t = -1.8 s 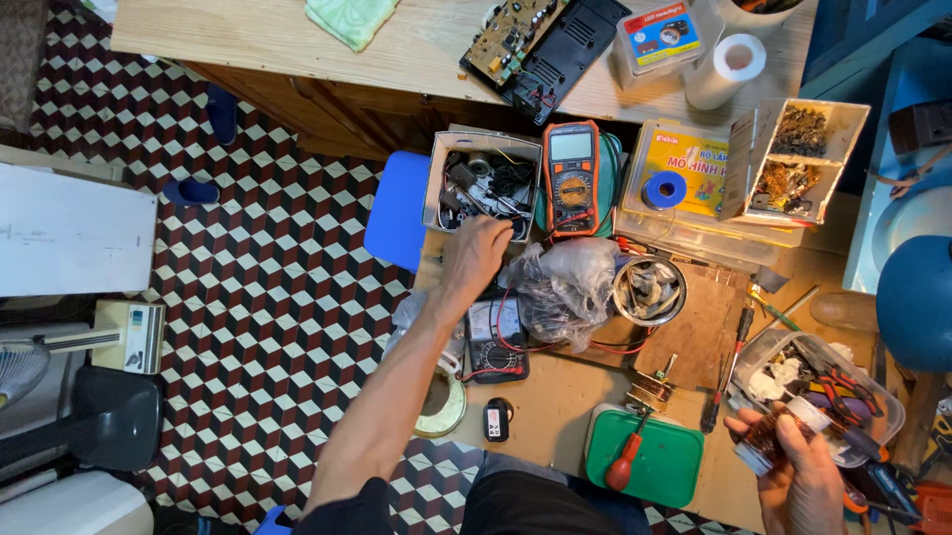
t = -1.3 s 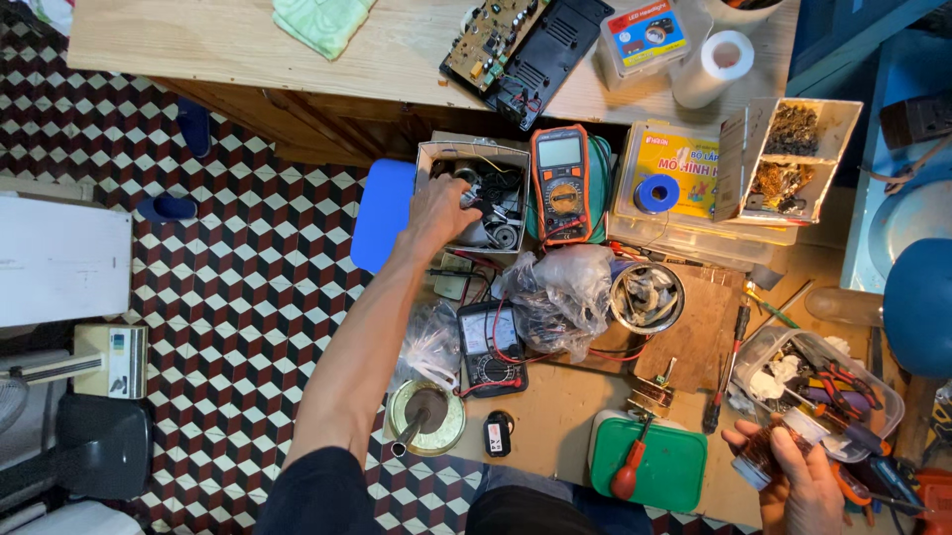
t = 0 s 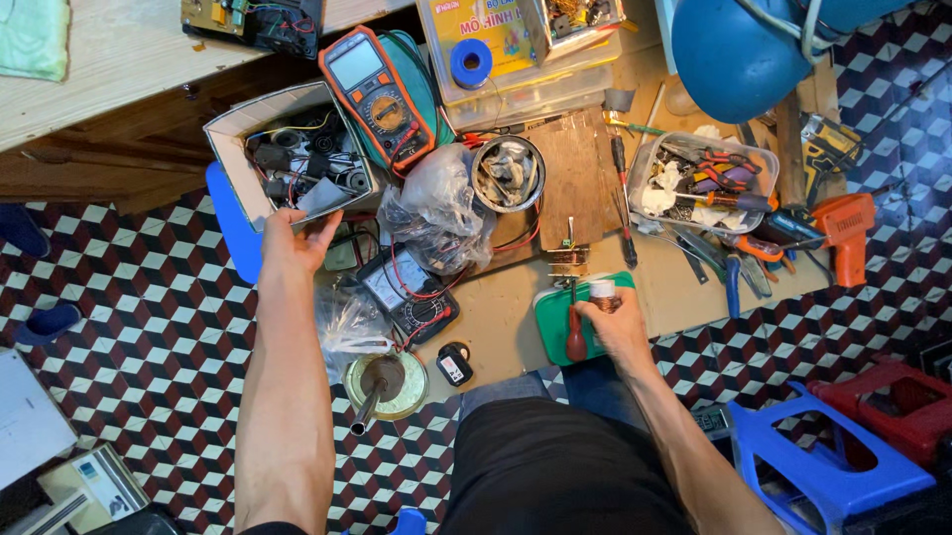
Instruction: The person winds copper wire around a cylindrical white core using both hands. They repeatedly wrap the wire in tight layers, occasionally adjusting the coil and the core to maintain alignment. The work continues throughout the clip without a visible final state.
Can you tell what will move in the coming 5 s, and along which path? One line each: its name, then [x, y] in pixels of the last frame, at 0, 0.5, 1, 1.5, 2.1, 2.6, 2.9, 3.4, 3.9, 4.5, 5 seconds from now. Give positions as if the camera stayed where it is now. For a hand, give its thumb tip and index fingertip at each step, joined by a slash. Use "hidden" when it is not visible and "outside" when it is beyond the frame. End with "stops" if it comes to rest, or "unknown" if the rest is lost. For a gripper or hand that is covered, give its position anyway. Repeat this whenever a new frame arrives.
white cylindrical core wound with copper wire: [604, 297] [586, 294] [588, 299] [729, 309] [841, 252] [699, 200] [670, 168] [625, 169] [678, 162] outside outside
white cardboard box of spare parts: [295, 158] [288, 166] [237, 218] [478, 292] [624, 169] [659, 168] [743, 204] stops
red-handled screwdriver with copper coil bobbin on its shaft: [573, 297] [576, 289] [574, 285] [701, 271] [804, 234] [667, 188] [644, 184] [610, 206] [653, 192] [627, 185] [594, 196]
left hand: [302, 212]/[312, 203] [290, 224]/[293, 207] [241, 298]/[235, 275] [429, 374]/[422, 353] [568, 228]/[558, 211] [585, 228]/[563, 214] [652, 280]/[596, 253] [645, 270]/[607, 233] [687, 260]/[638, 220] [661, 254]/[615, 216] [640, 266]/[567, 221]
right hand: [580, 304]/[601, 292] [574, 305]/[596, 297] [575, 304]/[591, 290] [698, 305]/[721, 296] [811, 254]/[834, 236] [675, 217]/[689, 207] [641, 185]/[649, 168] [608, 197]/[613, 178] [654, 184]/[649, 163] outside outside

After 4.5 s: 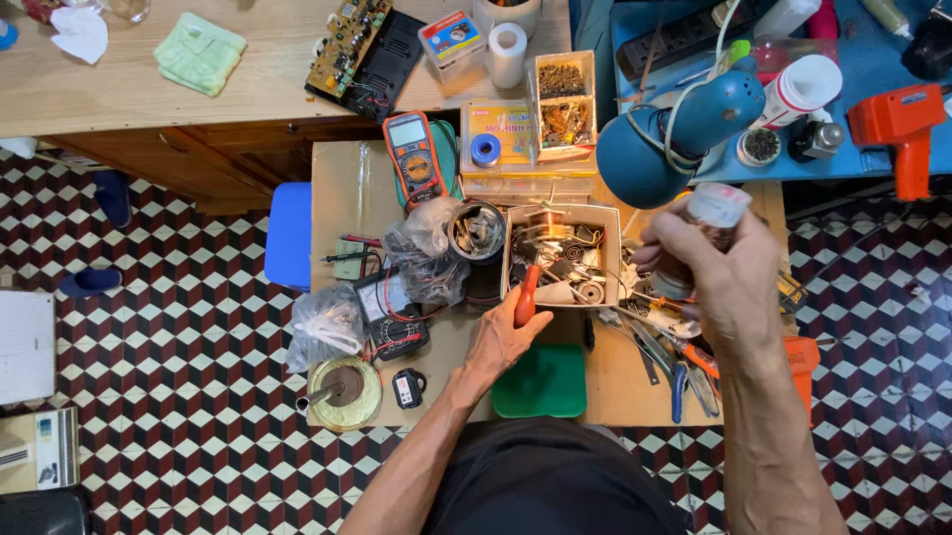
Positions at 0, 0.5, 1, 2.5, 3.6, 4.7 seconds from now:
white cylindrical core wound with copper wire: [702, 233] [899, 291] [693, 283] [643, 354] [616, 335] [620, 325]
red-handled screwdriver with copper coil bobbin on its shaft: [535, 262] [505, 260] [483, 270] stops
left hand: [547, 316]/[528, 285] [523, 315]/[486, 274] [671, 372]/[648, 305] [663, 373]/[618, 339] [640, 345]/[596, 328] [645, 332]/[602, 321]
right hand: [666, 220]/[666, 216] [883, 253]/[890, 250] [671, 278]/[640, 268] [678, 339]/[670, 338] [664, 318]/[651, 304] [658, 303]/[657, 294]

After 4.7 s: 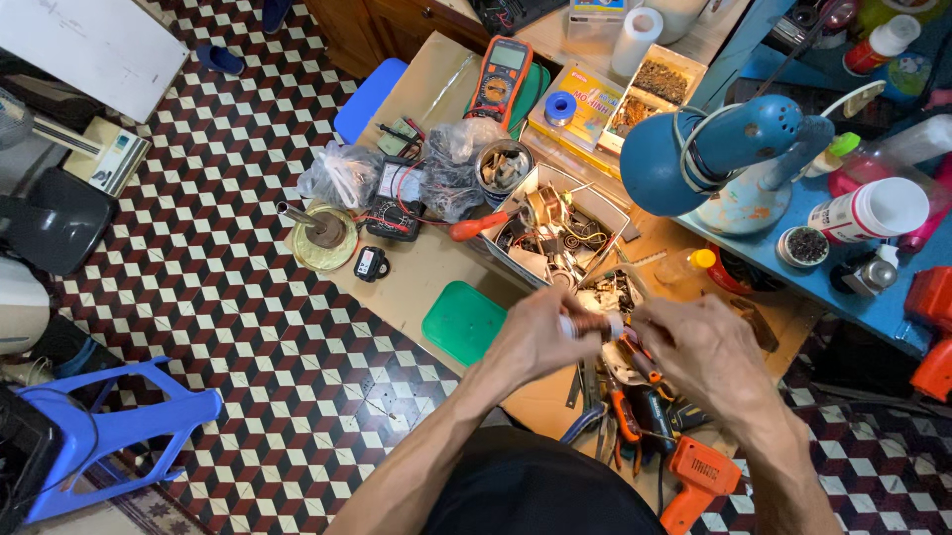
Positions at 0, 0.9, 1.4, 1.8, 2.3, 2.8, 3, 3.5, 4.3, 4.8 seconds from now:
white cylindrical core wound with copper wire: [591, 324] [592, 307] [523, 221] [528, 221] [551, 354] [555, 346] [549, 342] [545, 329] [545, 259] [557, 315]
left hand: [605, 340]/[579, 315] [579, 315]/[587, 287] [530, 242]/[507, 200] [539, 244]/[520, 199] [543, 381]/[552, 340] [549, 370]/[554, 329] [546, 365]/[547, 324] [535, 352]/[544, 309] [548, 272]/[542, 249] [566, 333]/[555, 302]
right hand: [637, 334]/[643, 330] [589, 333]/[592, 334] [597, 334]/[585, 312] [590, 343]/[574, 322] [609, 290]/[607, 281] [596, 248]/[593, 256] [594, 247]/[588, 248] [586, 248]/[579, 239] [573, 310]/[574, 301] [583, 310]/[588, 309]

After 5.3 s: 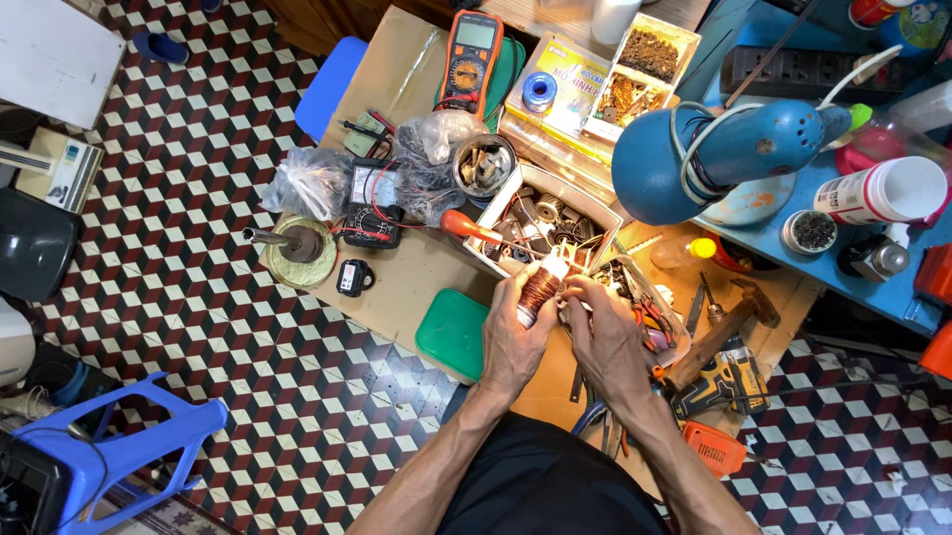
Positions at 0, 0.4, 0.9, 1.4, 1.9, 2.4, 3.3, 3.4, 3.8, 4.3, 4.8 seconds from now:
white cylindrical core wound with copper wire: [540, 290] [575, 301] [574, 305] [581, 313] [601, 293] [496, 302] [522, 289] [522, 289] [522, 292] [524, 300] [524, 281]
red-handled screwdriver with copper coil bobbin on its shaft: [503, 241] [503, 241] [507, 246] [505, 217] [514, 228] [517, 216] [511, 212] [510, 209] [490, 222] [477, 211] [466, 223]
left hand: [553, 300]/[533, 267] [586, 319]/[563, 277] [542, 277]/[560, 228] [544, 229]/[546, 216] [532, 186]/[542, 190] [525, 173]/[537, 183] [505, 262]/[490, 233] [497, 253]/[492, 233] [470, 262]/[467, 237] [458, 249]/[446, 216] [531, 311]/[528, 249]
right hand: [572, 303]/[574, 285] [582, 283]/[570, 282] [592, 291]/[569, 287] [599, 299]/[579, 286] [627, 280]/[597, 269] [508, 282]/[489, 284] [538, 271]/[517, 268] [535, 273]/[514, 271] [534, 274]/[517, 273] [536, 283]/[520, 280] [554, 289]/[535, 289]

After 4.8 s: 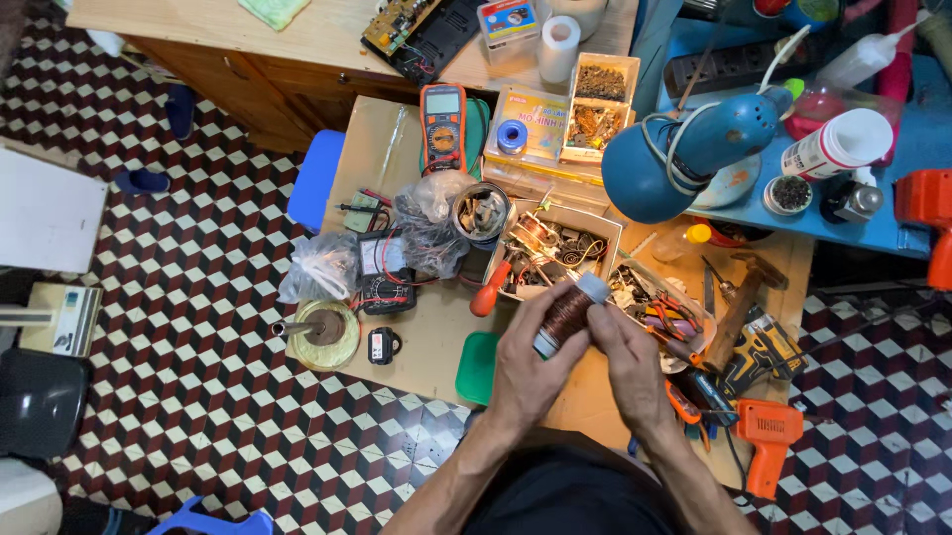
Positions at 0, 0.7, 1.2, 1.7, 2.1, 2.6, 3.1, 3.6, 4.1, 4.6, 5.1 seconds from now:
white cylindrical core wound with copper wire: [568, 314] [578, 350] [548, 305] [538, 319] [506, 329] [570, 352] [586, 327] [585, 355] [581, 314] [589, 307] [582, 314]
white cardboard box of spare parts: [555, 253] [555, 253] [555, 253] [555, 253] [555, 253] [555, 253] [555, 253] [555, 253] [555, 253] [540, 259] [533, 262]
left hand: [586, 339]/[567, 284] [595, 355]/[568, 330] [558, 308]/[537, 296] [550, 325]/[530, 303] [524, 326]/[501, 311] [584, 360]/[560, 336] [599, 340]/[570, 311] [612, 360]/[588, 345] [564, 313]/[568, 301] [519, 293]/[488, 306] [490, 277]/[478, 268]
right hand: [597, 313]/[575, 317] [600, 315]/[597, 305] [587, 334]/[580, 323] [593, 345]/[589, 337] [571, 356]/[563, 346] [586, 336]/[585, 326] [579, 330]/[578, 324] [603, 325]/[601, 317] [598, 309]/[582, 291] [603, 307]/[598, 301] [594, 316]/[589, 310]

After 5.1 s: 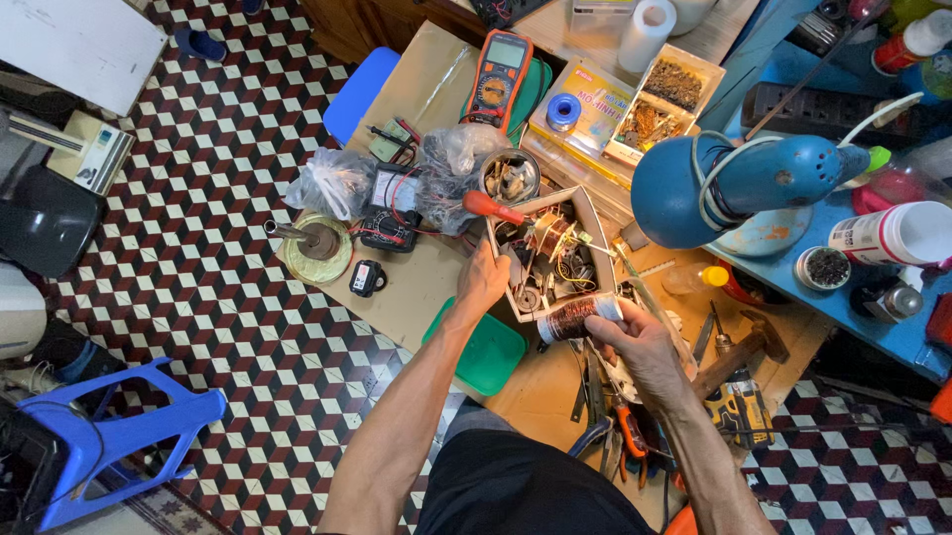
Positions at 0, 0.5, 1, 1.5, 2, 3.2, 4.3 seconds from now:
white cylindrical core wound with copper wire: [579, 318] [567, 324] [575, 336] [621, 377] [656, 423] [532, 365] [565, 354]
red-handled screwdriver with copper coil bobbin on its shaft: [525, 221] [520, 229] [527, 250] [532, 257] [569, 360] stops
left hand: [503, 253]/[494, 240] [483, 208]/[476, 202] [479, 249]/[474, 258] [481, 254]/[480, 260] [648, 474]/[658, 417] [546, 385]/[521, 352] [546, 357]/[559, 325]
right hand: [590, 324]/[587, 317] [579, 330]/[578, 321] [587, 343]/[582, 331] [633, 386]/[630, 364] [666, 428]/[661, 394] [574, 407]/[573, 392] [583, 316]/[580, 298]

